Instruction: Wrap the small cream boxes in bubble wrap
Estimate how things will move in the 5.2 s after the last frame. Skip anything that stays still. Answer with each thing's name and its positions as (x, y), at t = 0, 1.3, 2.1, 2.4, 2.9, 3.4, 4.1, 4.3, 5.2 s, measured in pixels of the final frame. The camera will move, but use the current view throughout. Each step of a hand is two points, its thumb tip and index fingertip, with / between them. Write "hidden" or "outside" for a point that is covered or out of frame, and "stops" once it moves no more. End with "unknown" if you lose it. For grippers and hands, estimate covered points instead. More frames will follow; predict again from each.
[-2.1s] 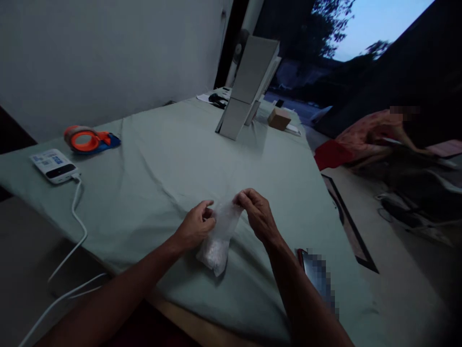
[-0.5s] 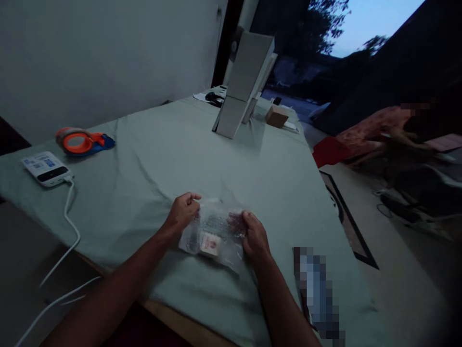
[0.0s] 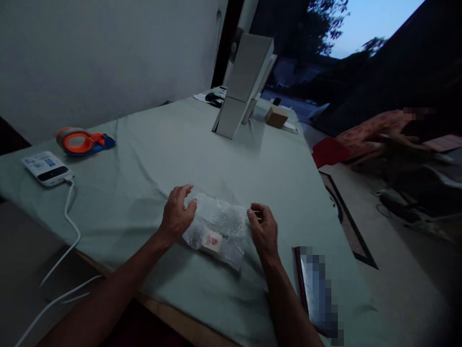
small cream box with red logo: (212, 241) (212, 241) (263, 249) (263, 249) (262, 246) (216, 231) (206, 241) stops
clear bubble wrap sheet: (216, 229) (209, 247) (205, 237) (205, 237) (205, 237) (205, 237) (205, 237) (205, 237) (205, 230)
left hand: (194, 200)/(194, 188) (203, 276)/(206, 229) (205, 271)/(205, 228) (201, 270)/(204, 231) (209, 279)/(213, 243) (206, 283)/(214, 239) (184, 267)/(193, 235) (182, 268)/(193, 235) (177, 272)/(193, 239)
right hand: (249, 209)/(250, 207) (214, 249)/(214, 231) (214, 251)/(210, 230) (213, 251)/(217, 228) (260, 255)/(265, 233) (222, 242)/(224, 222) (209, 253)/(211, 231) (206, 251)/(209, 232) (214, 276)/(208, 261)

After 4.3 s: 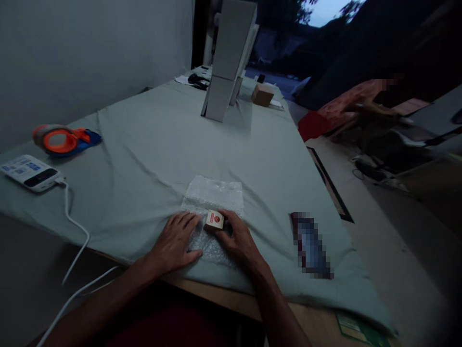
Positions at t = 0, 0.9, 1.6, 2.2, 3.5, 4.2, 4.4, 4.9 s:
small cream box with red logo: (214, 221) (215, 221) (217, 218) (216, 225) (200, 223) (216, 225) (218, 227) (219, 226)
clear bubble wrap sheet: (212, 219) (213, 212) (214, 203) (218, 210) (209, 209) (221, 212) (225, 218) (225, 218)
left hand: (197, 248)/(202, 218) (195, 252)/(204, 221) (210, 219)/(209, 223) (211, 219)/(213, 215) (190, 215)/(187, 215) (204, 232)/(222, 233) (212, 230)/(219, 232) (214, 231)/(223, 230)
right hand: (217, 230)/(217, 212) (228, 248)/(221, 237) (225, 224)/(225, 225) (228, 219)/(227, 219) (218, 229)/(208, 223) (229, 236)/(222, 228) (243, 234)/(247, 218) (231, 224)/(239, 207)

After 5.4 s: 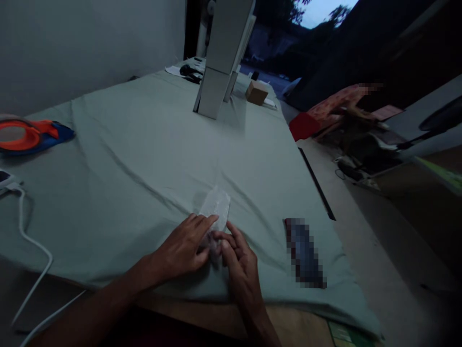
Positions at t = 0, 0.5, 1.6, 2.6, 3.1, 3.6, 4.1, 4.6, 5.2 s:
small cream box with red logo: (212, 243) (213, 242) (210, 237) (206, 254) (209, 235) (208, 232) (207, 238) (207, 236) (204, 234)
clear bubble wrap sheet: (214, 225) (216, 221) (215, 224) (206, 251) (210, 231) (209, 229) (207, 234) (207, 232) (204, 232)
left hand: (207, 245)/(221, 219) (205, 239)/(214, 214) (206, 241)/(218, 230) (201, 243)/(207, 236) (201, 245)/(211, 215) (207, 236)/(205, 204) (207, 231)/(203, 205) (205, 228)/(203, 203) (203, 226)/(203, 204)
right hand: (224, 240)/(225, 221) (215, 256)/(219, 223) (227, 208)/(235, 193) (218, 267)/(206, 253) (216, 225)/(216, 225) (214, 237)/(215, 214) (212, 230)/(209, 219) (212, 218)/(207, 218) (210, 233)/(204, 223)

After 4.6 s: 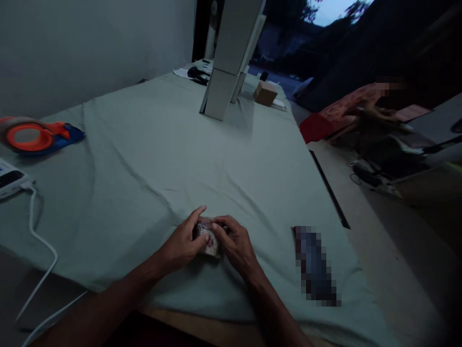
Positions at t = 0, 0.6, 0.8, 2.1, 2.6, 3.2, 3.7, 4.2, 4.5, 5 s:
clear bubble wrap sheet: (209, 238) (206, 237) (205, 237) (208, 238) (208, 236) (209, 236) (209, 233) (215, 229) (216, 223) (215, 228)
left hand: (208, 234)/(206, 206) (205, 231)/(206, 208) (203, 232)/(204, 208) (201, 231)/(203, 210) (199, 230)/(202, 210) (200, 231)/(202, 210) (209, 243)/(203, 207) (208, 241)/(205, 207) (203, 216)/(203, 192) (222, 203)/(221, 204)
right hand: (215, 223)/(210, 223) (213, 239)/(206, 228) (210, 246)/(206, 232) (217, 247)/(216, 231) (212, 240)/(210, 224) (218, 227)/(217, 216) (221, 219)/(216, 223) (237, 186)/(235, 194) (235, 187)/(233, 196) (229, 216)/(229, 210)

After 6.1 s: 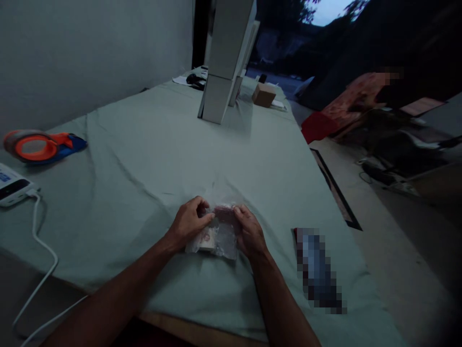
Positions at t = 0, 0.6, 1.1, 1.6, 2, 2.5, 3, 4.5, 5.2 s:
small cream box with red logo: (206, 240) (206, 240) (206, 240) (206, 240) (228, 232) (268, 247) (266, 246) (211, 237) (207, 237)
clear bubble wrap sheet: (214, 230) (216, 221) (217, 221) (215, 243) (207, 235) stops
left hand: (212, 214)/(209, 210) (188, 193)/(188, 184) (204, 225)/(206, 220) (197, 257)/(209, 220) (210, 272)/(210, 221) (213, 271)/(210, 227) (206, 259)/(201, 223) (189, 263)/(198, 235) (187, 264)/(199, 234)
right hand: (235, 206)/(227, 209) (251, 204)/(255, 197) (229, 253)/(216, 245) (229, 254)/(225, 239) (229, 241)/(231, 224) (263, 245)/(273, 228) (219, 253)/(220, 235) (210, 247)/(209, 227) (208, 246)/(209, 223)

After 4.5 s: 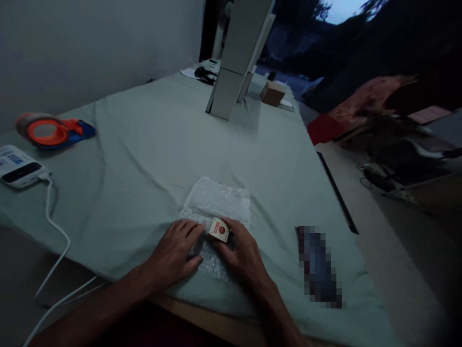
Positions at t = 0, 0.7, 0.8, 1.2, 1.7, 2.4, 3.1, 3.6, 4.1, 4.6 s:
small cream box with red logo: (219, 230) (215, 229) (215, 229) (216, 230) (216, 230) (217, 229) (219, 227) (218, 232) (219, 235) (208, 229)
clear bubble wrap sheet: (215, 226) (215, 226) (215, 226) (215, 226) (217, 221) (218, 210) (221, 210) (223, 211) (222, 218) (221, 214)
left hand: (197, 254)/(207, 228) (195, 255)/(208, 226) (195, 256)/(208, 227) (190, 251)/(203, 226) (188, 267)/(207, 235) (204, 236)/(206, 239) (206, 231)/(208, 231) (216, 227)/(213, 231) (212, 228)/(214, 227) (194, 220)/(201, 209)
right hand: (218, 239)/(218, 220) (215, 238)/(217, 217) (216, 237)/(217, 216) (222, 273)/(217, 252) (231, 260)/(221, 259) (228, 229)/(223, 219) (225, 241)/(224, 217) (223, 228)/(227, 233) (233, 231)/(228, 228) (216, 241)/(209, 233)

